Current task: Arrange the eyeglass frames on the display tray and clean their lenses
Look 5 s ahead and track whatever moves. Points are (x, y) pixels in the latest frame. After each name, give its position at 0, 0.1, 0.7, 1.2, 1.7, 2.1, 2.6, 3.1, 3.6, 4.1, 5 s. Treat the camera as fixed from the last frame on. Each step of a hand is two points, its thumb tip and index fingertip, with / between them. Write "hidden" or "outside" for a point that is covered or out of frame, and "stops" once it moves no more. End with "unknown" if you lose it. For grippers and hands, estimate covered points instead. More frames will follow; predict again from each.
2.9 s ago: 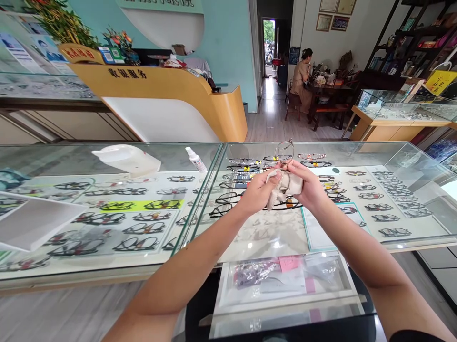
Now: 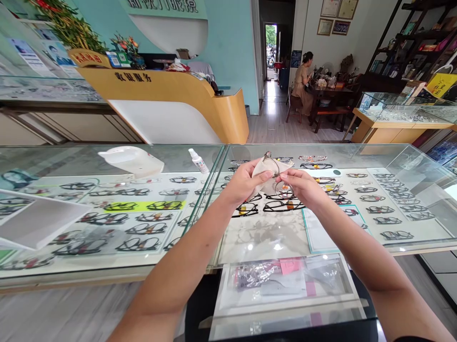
beige cleaning cloth: (266, 174) (267, 176) (268, 176) (266, 179) (263, 171) (250, 170) (261, 177) (250, 170) (236, 142) (203, 104) (209, 107)
round thin-rimmed eyeglasses: (277, 176) (275, 176) (278, 176) (278, 180) (284, 167) (288, 162) (279, 171) (280, 165) (279, 124) (286, 55) (280, 73)
left hand: (279, 172)/(274, 171) (282, 175)/(273, 173) (274, 167)/(273, 172) (280, 172)/(267, 177) (254, 150)/(258, 158) (264, 155)/(251, 171) (285, 182)/(270, 153) (275, 170)/(255, 148) (270, 131)/(236, 103) (263, 85)/(217, 23) (261, 90)/(230, 56)
right hand: (277, 176)/(277, 181) (276, 177)/(275, 182) (279, 175)/(277, 182) (274, 183)/(270, 189) (290, 168)/(286, 172) (295, 162)/(294, 169) (288, 174)/(291, 180) (288, 174)/(291, 160) (292, 143)/(309, 110) (316, 98)/(353, 34) (313, 101)/(331, 67)

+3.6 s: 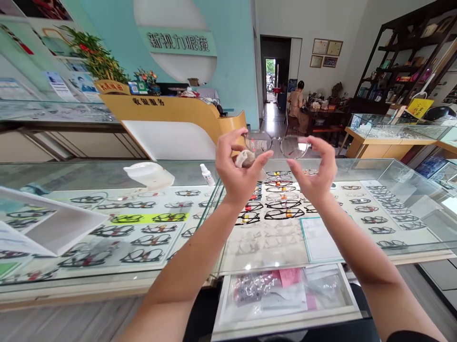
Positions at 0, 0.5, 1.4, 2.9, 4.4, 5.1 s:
beige cleaning cloth: (244, 159) (229, 137) (231, 137) (244, 140) (239, 138) (243, 138)
round thin-rimmed eyeglasses: (277, 145) (281, 108) (278, 115) (288, 117) (278, 119) (287, 118)
left hand: (270, 151)/(245, 130) (267, 125)/(241, 93) (265, 126)/(245, 106) (276, 130)/(261, 113) (269, 127)/(253, 109) (274, 131)/(257, 114)
right hand: (288, 159)/(300, 134) (301, 131)/(320, 97) (301, 131)/(311, 110) (312, 127)/(317, 108) (301, 136)/(305, 124) (309, 130)/(315, 109)

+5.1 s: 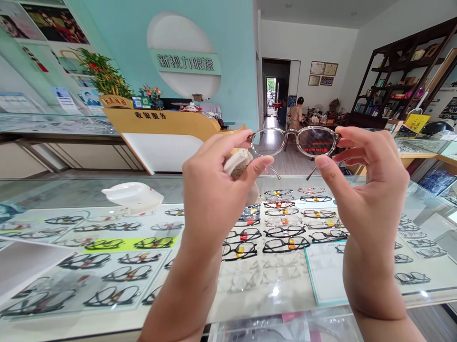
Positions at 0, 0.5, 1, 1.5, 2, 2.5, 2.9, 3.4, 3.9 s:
beige cleaning cloth: (239, 164) (239, 164) (235, 162) (235, 160) (240, 157) (247, 164) (251, 195) (253, 205) (251, 212)
round thin-rimmed eyeglasses: (293, 142) (294, 141) (292, 140) (291, 131) (288, 129) (293, 131) (287, 171) (282, 184) (280, 190)
left hand: (277, 156)/(257, 135) (274, 155)/(258, 136) (275, 154)/(257, 128) (274, 149)/(244, 113) (279, 145)/(246, 103) (281, 148)/(247, 110) (277, 181)/(256, 155) (279, 195)/(256, 173) (273, 199)/(253, 183)
right hand: (320, 156)/(328, 132) (318, 156)/(333, 132) (314, 158)/(328, 134) (317, 154)/(332, 118) (311, 152)/(327, 120) (339, 142)/(337, 122) (322, 169)/(313, 158) (313, 182)/(304, 174) (311, 187)/(302, 180)

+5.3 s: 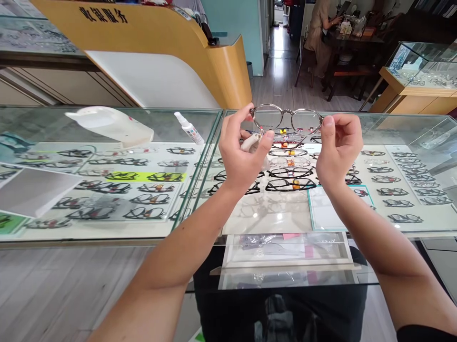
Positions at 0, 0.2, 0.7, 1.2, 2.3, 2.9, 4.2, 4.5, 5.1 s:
beige cleaning cloth: (251, 143) (251, 143) (247, 145) (246, 143) (245, 141) (257, 168) stops
round thin-rimmed eyeglasses: (287, 120) (286, 121) (280, 122) (277, 121) (273, 124) (286, 135) (336, 111) (336, 129) (330, 132)
left hand: (270, 135)/(253, 108) (274, 136)/(253, 108) (273, 137)/(241, 106) (273, 137)/(242, 107) (270, 132)/(245, 115) (273, 126)/(270, 134) (274, 130)/(285, 142) (270, 133)/(283, 142) (269, 136)/(284, 143)
right hand: (330, 118)/(321, 122) (329, 120)/(320, 124) (321, 120)/(314, 115) (314, 118)/(311, 113) (306, 121)/(306, 127) (282, 150)/(277, 124) (326, 126)/(330, 122) (333, 138)/(334, 137) (331, 148)/(329, 151)

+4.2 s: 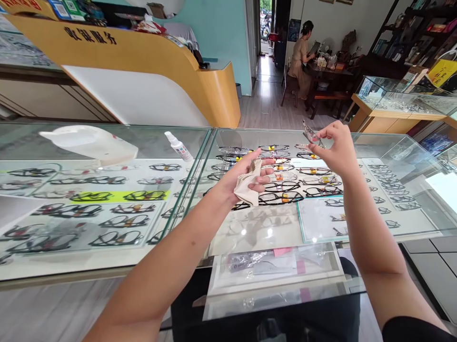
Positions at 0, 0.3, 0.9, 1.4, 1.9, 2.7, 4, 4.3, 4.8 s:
beige cleaning cloth: (248, 183) (246, 184) (246, 183) (246, 183) (247, 183) (248, 179) (254, 183) (256, 181) (248, 159)
round thin-rimmed eyeglasses: (312, 136) (316, 148) (312, 150) stops
black eyeglasses with yellow tag: (310, 156) (310, 156) (310, 156) (312, 158) (312, 157) (288, 143) (267, 162) (270, 164) (279, 163)
left hand: (262, 147)/(273, 158) (259, 150)/(271, 158) (257, 153)/(271, 159) (259, 149)/(270, 158) (260, 149)/(270, 158) (261, 151)/(261, 158) (276, 164)/(266, 164) (277, 164)/(265, 165) (256, 156)/(257, 157)
right hand: (308, 143)/(312, 140) (316, 153)/(316, 152) (315, 162)/(313, 164) (317, 161)/(312, 163) (318, 154)/(312, 153) (299, 149)/(291, 138) (285, 160)/(275, 161) (276, 163)/(282, 162) (284, 163)/(289, 165)

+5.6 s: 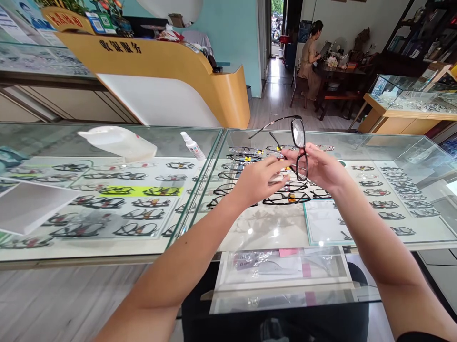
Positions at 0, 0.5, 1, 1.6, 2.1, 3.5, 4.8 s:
beige cleaning cloth: (278, 178) (271, 172) (274, 188) (279, 193) (282, 190) (279, 196) (280, 186)
black eyeglasses with yellow tag: (299, 149) (320, 134) (328, 131) (329, 129) (327, 131) (361, 157) (353, 162)
left hand: (285, 175)/(288, 165) (280, 175)/(280, 164) (279, 172)/(281, 167) (290, 172)/(286, 171) (292, 183)/(281, 185) (291, 171)/(275, 175) (288, 159)/(277, 170)
right hand: (304, 146)/(308, 154) (322, 133)/(315, 142) (331, 127)/(328, 135) (331, 127)/(329, 135) (329, 126)/(327, 135) (352, 162)/(351, 162) (288, 168)/(285, 172)

